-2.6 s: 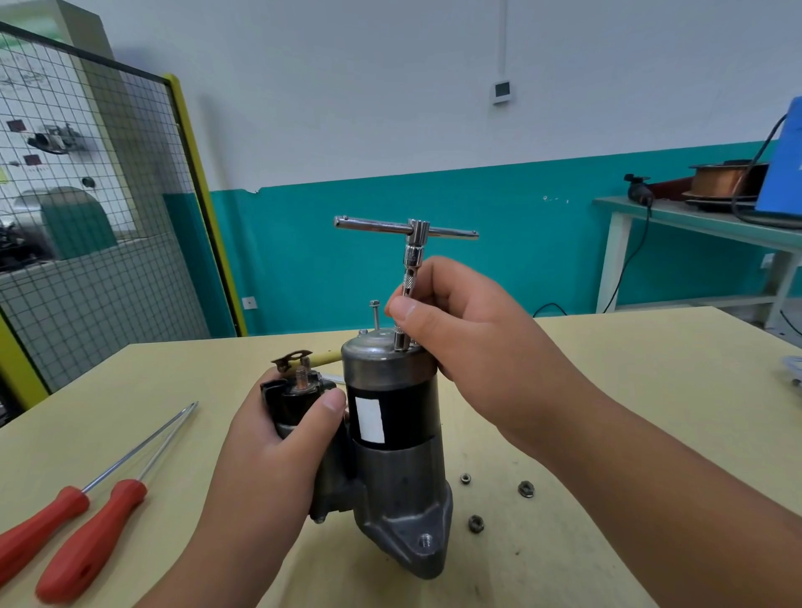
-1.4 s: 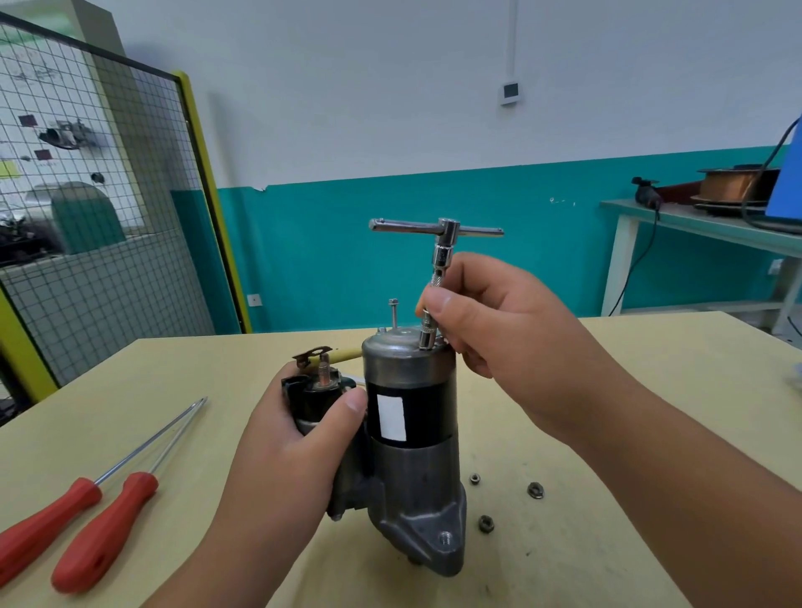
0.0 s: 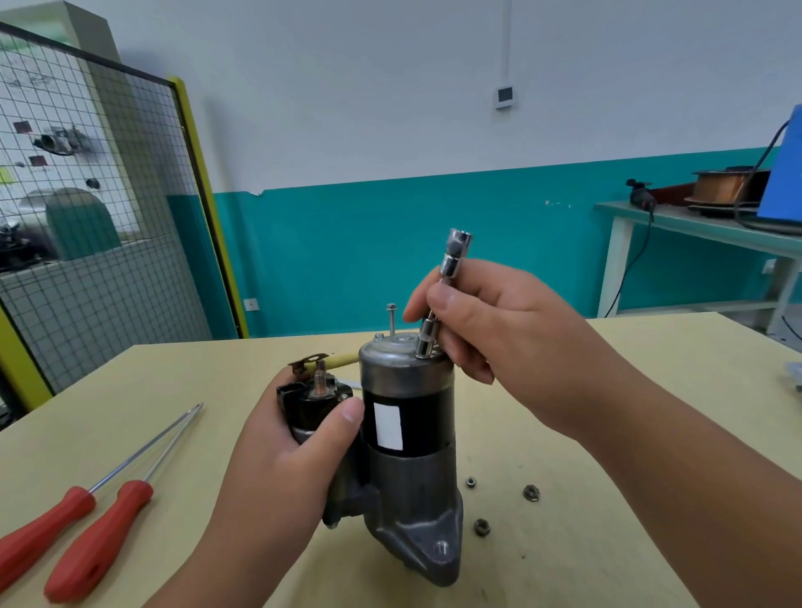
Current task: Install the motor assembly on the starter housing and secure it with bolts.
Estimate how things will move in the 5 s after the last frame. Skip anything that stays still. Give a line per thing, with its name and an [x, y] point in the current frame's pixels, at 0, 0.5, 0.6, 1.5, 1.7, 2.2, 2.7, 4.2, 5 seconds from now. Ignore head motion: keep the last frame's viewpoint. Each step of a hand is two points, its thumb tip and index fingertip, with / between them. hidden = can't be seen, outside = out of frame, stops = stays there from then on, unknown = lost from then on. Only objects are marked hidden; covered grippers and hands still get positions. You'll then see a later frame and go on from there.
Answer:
black and gray starter motor: [402, 451] [405, 454] [403, 452] [403, 452] [403, 449] [394, 442] [406, 453] [410, 470] [412, 464]
chrome T-handle socket wrench: [449, 268] [445, 269] [440, 268] [435, 268] [442, 266] [465, 279] [496, 257] [450, 279] [447, 271]
right hand: [430, 281]/[409, 318] [433, 286]/[408, 317] [433, 285]/[401, 315] [425, 283]/[399, 315] [431, 278]/[405, 311] [426, 290]/[418, 319] [459, 252]/[441, 292] [417, 327]/[429, 343] [411, 296]/[409, 227]

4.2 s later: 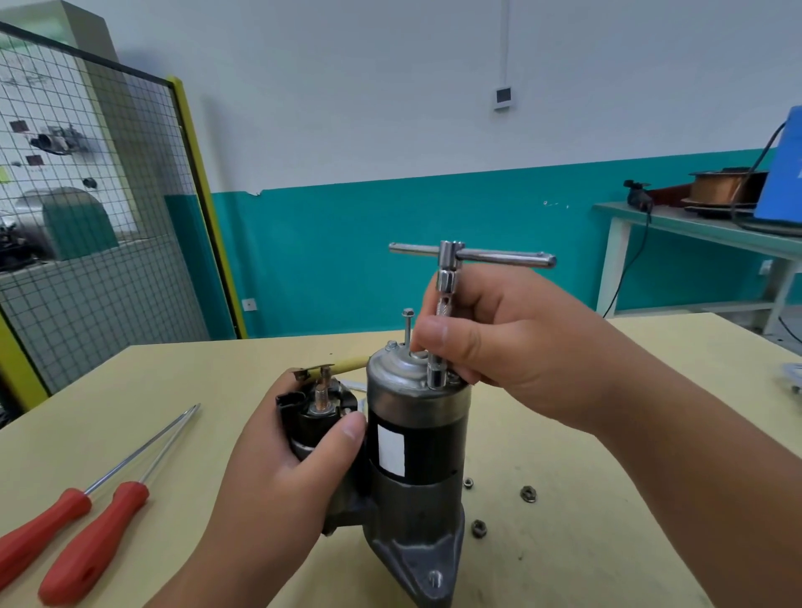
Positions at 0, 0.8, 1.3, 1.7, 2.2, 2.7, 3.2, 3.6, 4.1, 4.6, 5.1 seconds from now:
black and gray starter motor: [407, 471] [409, 466] [418, 485] [422, 482] [423, 481] [416, 468] [420, 458] [405, 449] [414, 465] [412, 466] [417, 474]
chrome T-handle socket wrench: [447, 281] [444, 273] [471, 311] [485, 317] [478, 319] [481, 308] [496, 296] [482, 288] [490, 284] [468, 278] [472, 284]
left hand: [348, 421]/[351, 394] [354, 420]/[352, 388] [365, 433]/[365, 394] [373, 433]/[365, 394] [374, 431]/[367, 391] [363, 421]/[361, 383] [386, 402]/[362, 382] [356, 408]/[351, 380] [361, 420]/[355, 386] [359, 417]/[357, 379] [369, 424]/[363, 392]
right hand: [414, 328]/[426, 344] [408, 298]/[406, 229] [472, 253]/[431, 236] [479, 264]/[436, 237] [463, 256]/[410, 226] [449, 245]/[448, 248] [473, 241]/[432, 206] [485, 259]/[421, 239] [493, 240]/[440, 236] [505, 243]/[448, 247] [503, 224]/[427, 261]

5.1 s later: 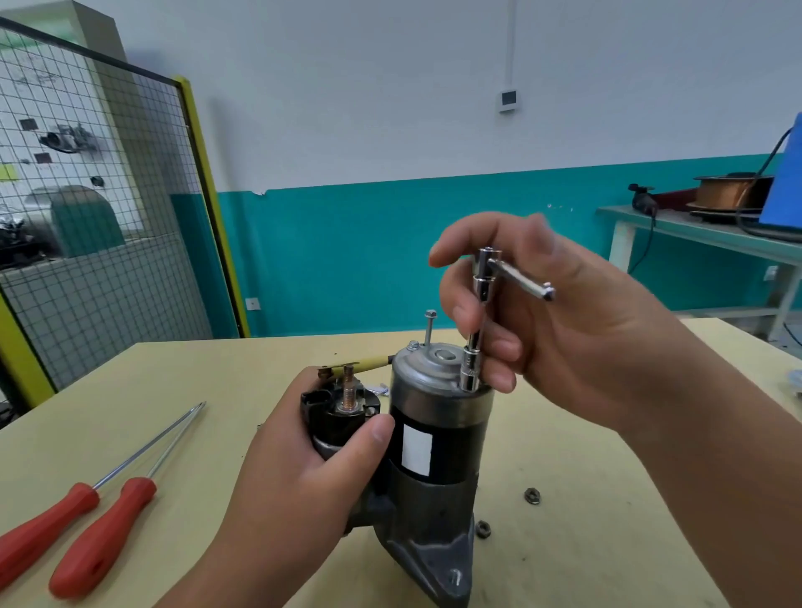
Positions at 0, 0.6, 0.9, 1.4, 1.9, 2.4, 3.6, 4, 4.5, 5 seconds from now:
black and gray starter motor: [425, 473] [426, 468] [427, 468] [436, 486] [436, 481] [440, 496] [451, 503] [449, 501] [433, 470] [438, 478]
chrome T-handle socket wrench: [484, 286] [475, 321] [488, 263] [480, 281] [459, 309] [450, 323] [512, 260] [517, 227] [465, 248] [469, 238]
left hand: [378, 423]/[371, 391] [379, 419]/[370, 381] [391, 413]/[371, 375] [398, 443]/[384, 392] [398, 436]/[382, 387] [429, 445]/[397, 376] [427, 483]/[415, 391] [422, 470]/[406, 396] [380, 437]/[377, 373] [396, 448]/[391, 385]
right hand: [516, 228]/[438, 263] [437, 272]/[461, 289] [434, 241]/[461, 276] [465, 233]/[452, 250] [444, 241]/[458, 256] [374, 315]/[374, 304] [494, 233]/[494, 193] [492, 242]/[487, 197] [450, 268]/[465, 143] [455, 256]/[471, 139]

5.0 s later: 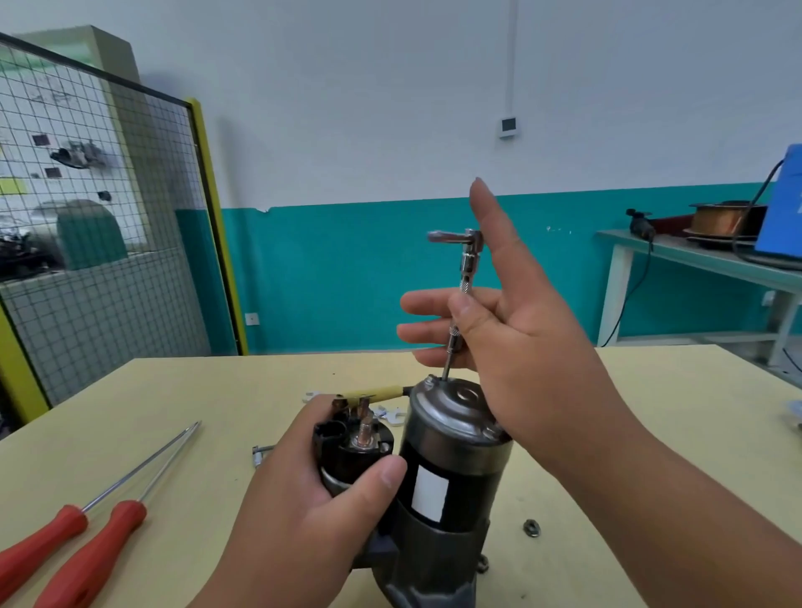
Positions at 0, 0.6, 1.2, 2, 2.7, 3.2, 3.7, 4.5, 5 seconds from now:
black and gray starter motor: [435, 511] [429, 508] [437, 513] [440, 512] [432, 514] [435, 520] [430, 544] [440, 528] [428, 517]
chrome T-handle socket wrench: [469, 270] [466, 278] [471, 309] [476, 269] [378, 310] [379, 404] [383, 405] [484, 262] [468, 266]
left hand: [393, 480]/[389, 414] [381, 468]/[378, 405] [391, 477]/[385, 411] [398, 478]/[385, 409] [384, 470]/[378, 410] [395, 486]/[387, 398] [402, 467]/[391, 418] [392, 482]/[386, 419] [382, 478]/[381, 425]
right hand: [455, 285]/[471, 177] [445, 306]/[431, 222] [431, 324]/[433, 315] [444, 317]/[406, 321] [438, 323]/[395, 330] [443, 364]/[406, 361] [354, 453]/[384, 419] [471, 271]/[455, 291] [445, 297]/[422, 332]

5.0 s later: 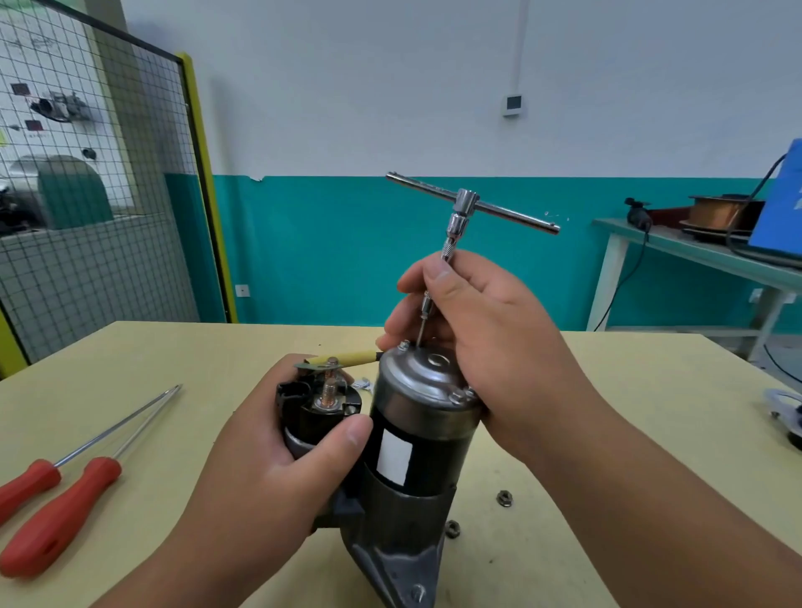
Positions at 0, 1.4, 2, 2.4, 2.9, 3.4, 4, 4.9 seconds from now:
chrome T-handle socket wrench: [456, 228] [470, 238] [465, 234] [443, 233] [454, 234] [450, 234] [465, 239] [461, 240]
right hand: [431, 261]/[405, 295] [419, 281]/[414, 307] [418, 269]/[410, 315] [425, 266]/[400, 304] [428, 257]/[404, 289] [427, 257]/[397, 286] [436, 264]/[392, 277] [429, 269]/[386, 286]

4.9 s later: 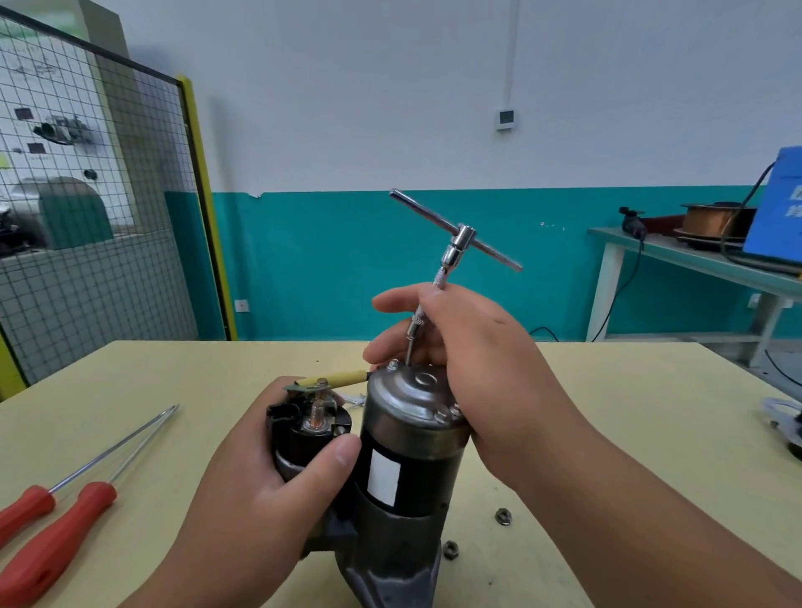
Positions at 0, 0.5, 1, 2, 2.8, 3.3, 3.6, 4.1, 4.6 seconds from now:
black and gray starter motor: [391, 499] [396, 503] [398, 503] [395, 501] [396, 505] [396, 502] [384, 497] [368, 487] [383, 503]
chrome T-handle socket wrench: [450, 261] [436, 255] [452, 261] [449, 262] [525, 293] [498, 320] [490, 335] [480, 366] [509, 327]
left hand: [345, 449]/[347, 395] [351, 454]/[349, 401] [351, 452]/[349, 402] [351, 454]/[349, 403] [352, 458]/[352, 408] [352, 459]/[349, 405] [337, 453]/[341, 418] [309, 428]/[320, 403] [328, 449]/[334, 412]
right hand: [420, 289]/[378, 308] [426, 272]/[391, 289] [425, 273]/[428, 304] [429, 283]/[402, 300] [419, 288]/[413, 319] [411, 334]/[421, 344] [407, 307]/[397, 339] [418, 314]/[398, 329] [439, 289]/[413, 301]

